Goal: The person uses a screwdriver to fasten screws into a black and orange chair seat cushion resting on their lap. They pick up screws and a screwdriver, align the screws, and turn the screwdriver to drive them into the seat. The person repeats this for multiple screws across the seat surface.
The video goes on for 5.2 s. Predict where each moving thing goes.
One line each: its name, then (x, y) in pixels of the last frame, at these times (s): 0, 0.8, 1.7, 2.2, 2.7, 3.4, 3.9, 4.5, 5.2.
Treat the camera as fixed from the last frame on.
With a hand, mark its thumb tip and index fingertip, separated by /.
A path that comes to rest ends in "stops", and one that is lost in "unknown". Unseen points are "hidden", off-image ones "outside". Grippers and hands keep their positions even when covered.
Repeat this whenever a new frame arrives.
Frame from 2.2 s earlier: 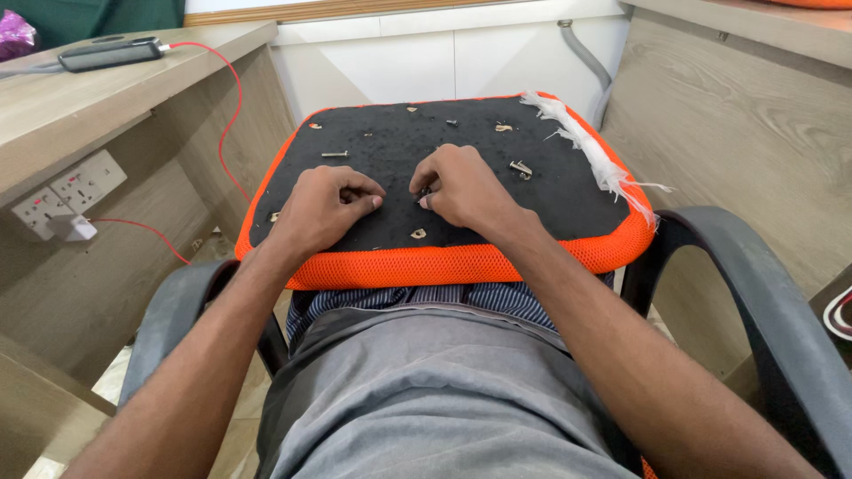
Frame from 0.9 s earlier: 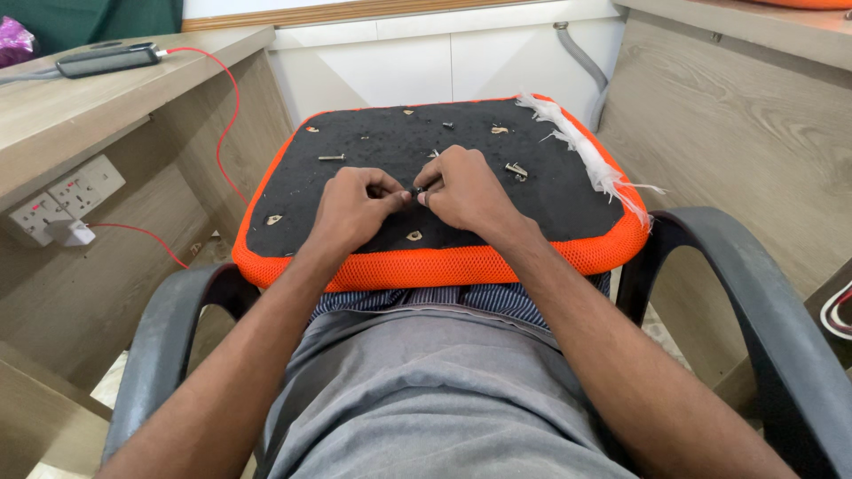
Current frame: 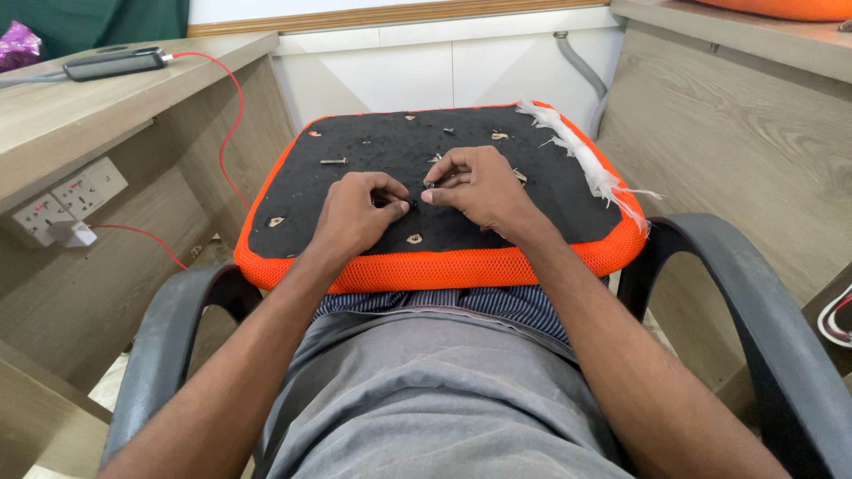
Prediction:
red and black screwdriver: hidden hidden (457, 185) (436, 190) (436, 191) (437, 189) (436, 191) (434, 184) (437, 196)
small black screw: (429, 186) (405, 191) (372, 188) (357, 186) stops
left hand: (403, 208)/(402, 195) (412, 203)/(411, 176) (369, 176)/(370, 156) (347, 186)/(349, 175) (348, 190)/(349, 182) (347, 192)/(348, 184) (350, 188)/(351, 184) (350, 185)/(350, 187) (349, 185)/(351, 178)
right hand: (427, 197)/(433, 186) (408, 198)/(408, 190) (464, 204)/(474, 183) (451, 201)/(438, 180) (449, 201)/(437, 183) (452, 200)/(439, 183) (452, 201)/(439, 186) (447, 199)/(434, 180) (447, 185)/(433, 186)

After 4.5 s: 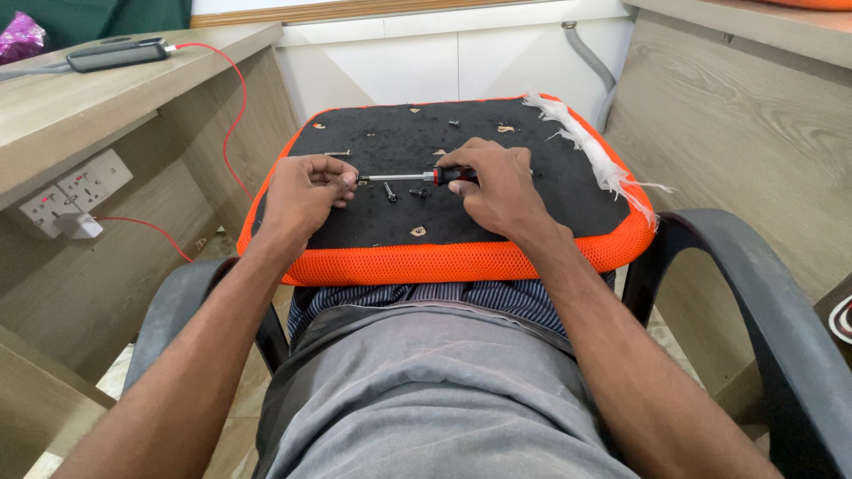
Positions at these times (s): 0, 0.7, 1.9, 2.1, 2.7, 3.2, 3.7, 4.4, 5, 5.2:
red and black screwdriver: (439, 176) (442, 188) (476, 144) (467, 152) (462, 159) (474, 139) (497, 110) (458, 110) (425, 98) (419, 99)
small black screw: (361, 178) (361, 178) (365, 187) (405, 209) (411, 215) (417, 220) (417, 217) stops
left hand: (354, 176)/(355, 179) (354, 177)/(355, 169) (363, 177)/(361, 170) (397, 208)/(399, 197) (415, 228)/(426, 215) (421, 230)/(420, 210) stops
right hand: (453, 191)/(439, 172) (452, 177)/(438, 178) (474, 154)/(473, 142) (465, 162)/(465, 150) (461, 169)/(460, 155) (491, 109)/(465, 120) (474, 102)/(477, 101) (440, 61)/(461, 76) (409, 97)/(417, 78) (406, 118)/(411, 96)

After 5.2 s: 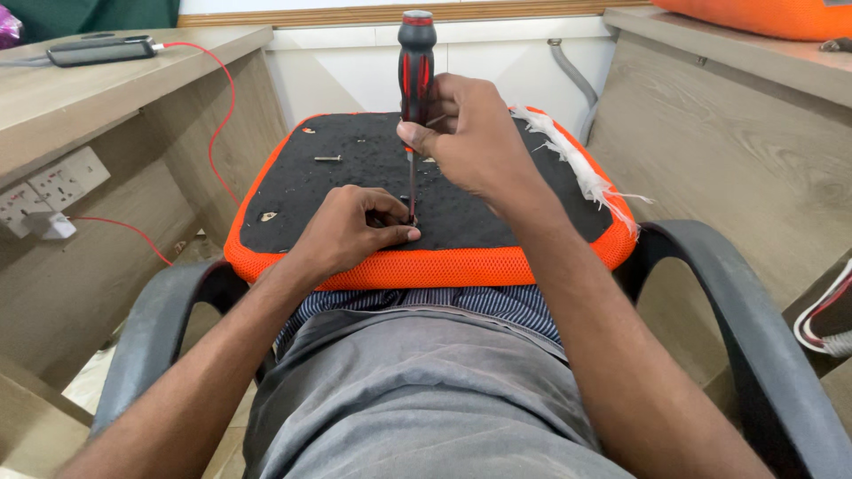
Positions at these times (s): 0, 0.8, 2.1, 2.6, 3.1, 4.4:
left hand: (416, 235)/(407, 222) (416, 221)/(407, 213) (416, 191)/(424, 203) (419, 197)/(420, 191) (420, 196)/(414, 190) (417, 199)/(412, 197)
right hand: (401, 129)/(407, 109) (384, 142)/(420, 139) (407, 125)/(404, 108) (408, 117)/(401, 107) (401, 125)/(411, 114) (403, 126)/(397, 120)

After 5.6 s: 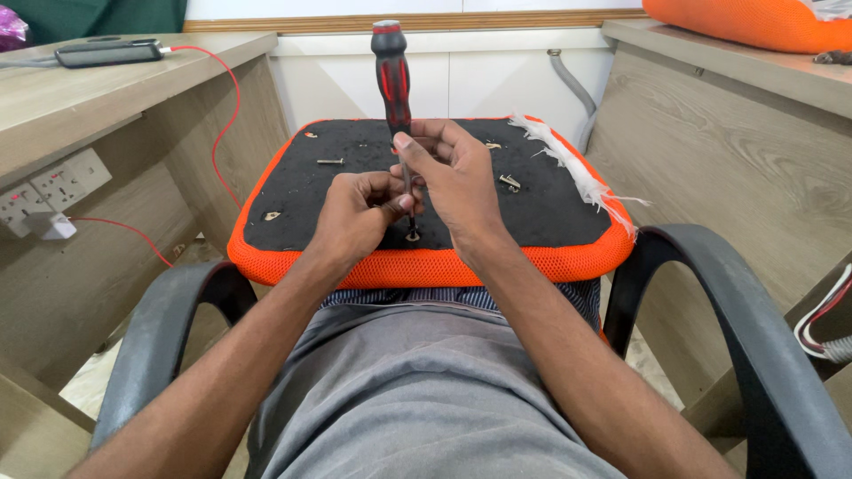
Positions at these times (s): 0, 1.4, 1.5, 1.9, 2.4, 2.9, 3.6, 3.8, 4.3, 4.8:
red and black screwdriver: (398, 117) (415, 114) (411, 118) (428, 119) (413, 119) (410, 121) (424, 126) (430, 125) (409, 122) (407, 123)
left hand: (411, 200)/(422, 197) (416, 201)/(420, 206) (411, 202)/(424, 205) (418, 199)/(426, 206) (413, 199)/(424, 206) (417, 201)/(418, 202) (419, 200)/(426, 216) (417, 198)/(429, 209) (415, 205)/(412, 210) (419, 207)/(420, 218)
right hand: (401, 137)/(402, 129) (409, 127)/(405, 123) (420, 123)/(404, 111) (409, 121)/(421, 117) (407, 117)/(401, 108) (389, 130)/(394, 110) (400, 139)/(397, 115) (423, 127)/(406, 109) (390, 132)/(379, 129) (389, 143)/(395, 126)

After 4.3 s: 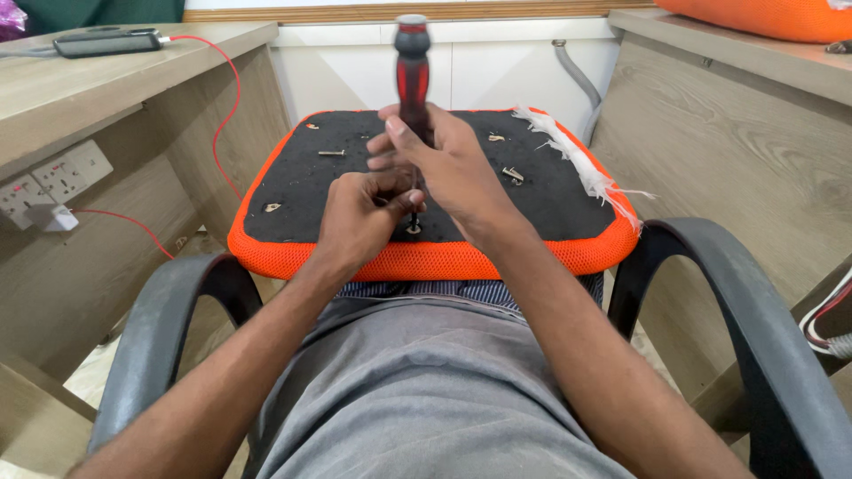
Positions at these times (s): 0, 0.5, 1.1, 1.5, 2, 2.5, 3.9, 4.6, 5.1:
red and black screwdriver: (414, 112) (413, 113) (414, 111) (413, 111) (421, 109) (434, 110) (422, 110) (417, 111) (427, 112)
left hand: (419, 197)/(416, 202) (423, 199)/(424, 211) (420, 195)/(428, 200) (416, 197)/(415, 204) (418, 196)/(426, 194) (419, 199)/(418, 189) (418, 200)/(428, 196) (417, 195)/(434, 197) (424, 198)/(435, 205)
right hand: (395, 121)/(384, 119) (394, 133)/(399, 117) (403, 123)/(396, 112) (388, 127)/(399, 133) (413, 127)/(420, 106) (416, 126)/(422, 124) (418, 121)/(405, 121) (421, 122)/(406, 117) (419, 121)/(405, 105)

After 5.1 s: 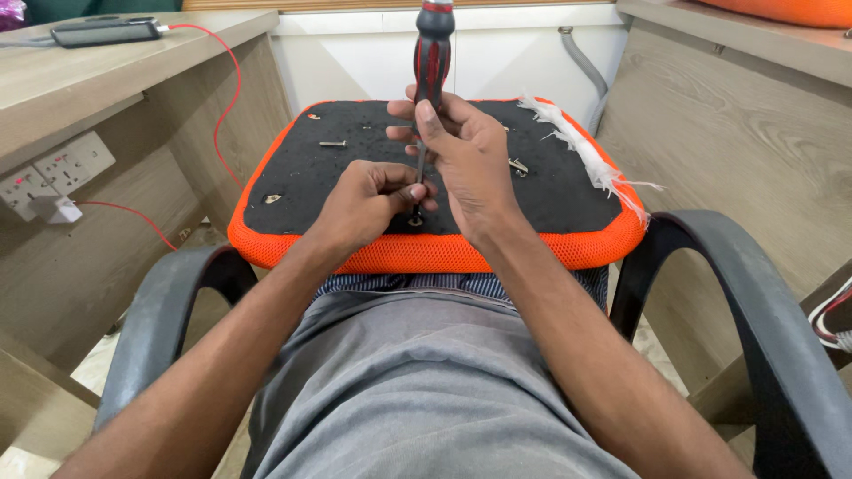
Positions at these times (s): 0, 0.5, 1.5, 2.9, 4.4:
left hand: (425, 187)/(436, 194) (414, 185)/(427, 187) (420, 191)/(422, 188) (425, 190)/(423, 183) (421, 186)/(428, 188)
right hand: (420, 106)/(406, 90) (408, 113)/(424, 99) (425, 92)/(415, 84) (426, 86)/(414, 88) (427, 114)/(402, 104)

